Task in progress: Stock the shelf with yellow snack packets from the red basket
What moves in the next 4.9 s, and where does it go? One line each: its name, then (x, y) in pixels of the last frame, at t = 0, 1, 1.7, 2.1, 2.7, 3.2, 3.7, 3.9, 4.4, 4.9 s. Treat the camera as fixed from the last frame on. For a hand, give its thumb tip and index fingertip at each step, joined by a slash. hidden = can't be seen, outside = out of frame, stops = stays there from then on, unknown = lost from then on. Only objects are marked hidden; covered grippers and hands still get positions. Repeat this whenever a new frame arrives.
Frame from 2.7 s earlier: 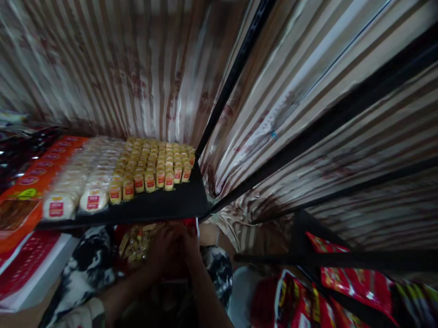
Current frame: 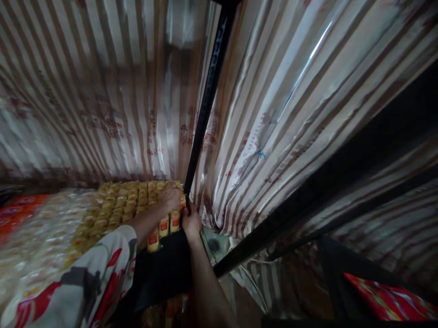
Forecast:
right hand: (187, 209)/(187, 202) (185, 212)/(181, 208) (178, 241)/(174, 231) (132, 252)/(134, 233) (96, 229)/(100, 213) (84, 215)/(101, 200) (87, 202)/(102, 190) (90, 200)/(104, 188) (93, 194)/(107, 184) (122, 247)/(132, 225)

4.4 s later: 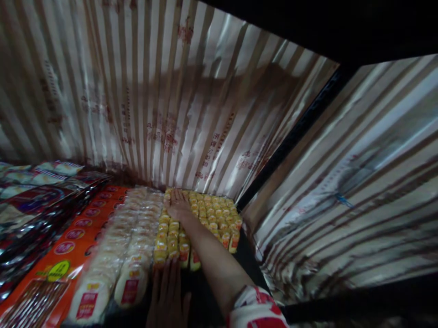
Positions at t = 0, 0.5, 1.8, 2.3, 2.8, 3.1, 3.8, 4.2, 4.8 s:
left hand: (184, 290)/(182, 268) (182, 298)/(184, 273) (200, 215)/(195, 205) (201, 208)/(194, 198) (206, 212)/(199, 201) (217, 212)/(209, 200) (219, 212)/(211, 203) (217, 211)/(211, 202) (234, 254)/(237, 242)
right hand: (167, 199)/(173, 191) (202, 260)/(209, 240) (188, 251)/(212, 238) (190, 251)/(213, 238) (190, 251)/(214, 239) (190, 252)/(216, 240) (194, 254)/(216, 240) (202, 255)/(216, 240) (253, 230)/(250, 223)

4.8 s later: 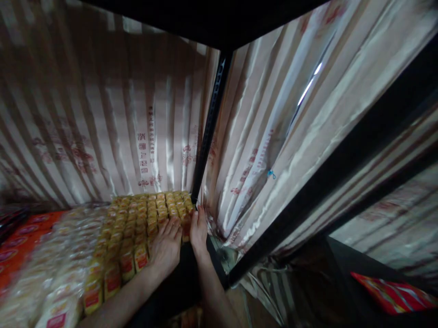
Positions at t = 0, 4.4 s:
left hand: (177, 240)/(183, 228) (193, 205)/(189, 198)
right hand: (197, 212)/(199, 206) (195, 196)/(183, 196)

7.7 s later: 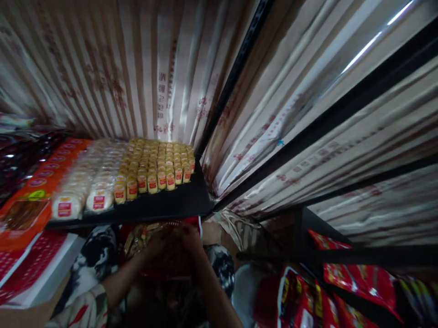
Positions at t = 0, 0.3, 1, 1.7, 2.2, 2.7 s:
yellow snack packet with red label: hidden (179, 232) (183, 213) (183, 207) (190, 195) (200, 176)
left hand: (174, 237)/(177, 232) (177, 240)/(176, 235) (177, 215)/(177, 210) (175, 213)/(180, 209) (184, 211)/(187, 200) (188, 195)/(194, 187)
right hand: (180, 232)/(178, 228) (184, 225)/(184, 224) (195, 209)/(193, 211) (193, 202)/(192, 198) (191, 199)/(194, 194) (200, 179)/(205, 170)

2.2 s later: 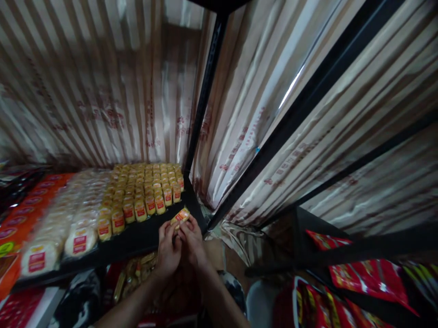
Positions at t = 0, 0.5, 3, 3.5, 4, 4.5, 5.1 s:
yellow snack packet with red label: (180, 218) (189, 195) (181, 188) stops
yellow snack packet with red label: hidden hidden hidden hidden (156, 273) (165, 256) (170, 244)
left hand: (176, 237)/(178, 223) (179, 217)/(185, 206) (171, 280)/(177, 268) unknown
right hand: (181, 223)/(185, 216) (190, 197)/(194, 187) (176, 257)/(169, 260) (168, 292)/(161, 284) (171, 279)/(162, 270) (171, 268)/(169, 250) (180, 243)/(177, 232)

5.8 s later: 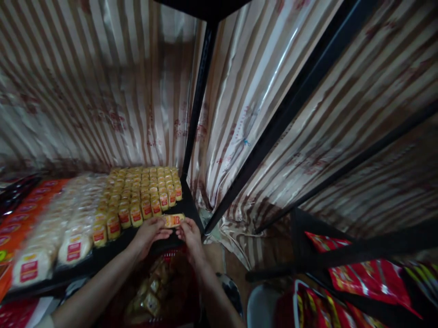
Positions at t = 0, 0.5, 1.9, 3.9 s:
yellow snack packet with red label: (174, 220) (174, 173) hidden hidden
left hand: (166, 220)/(167, 221) (172, 178)/(172, 173) (183, 171)/(184, 169) (164, 273)/(172, 273)
right hand: (180, 218)/(181, 221) (187, 193)/(187, 189) (179, 189)/(181, 183) (183, 213)/(180, 208)

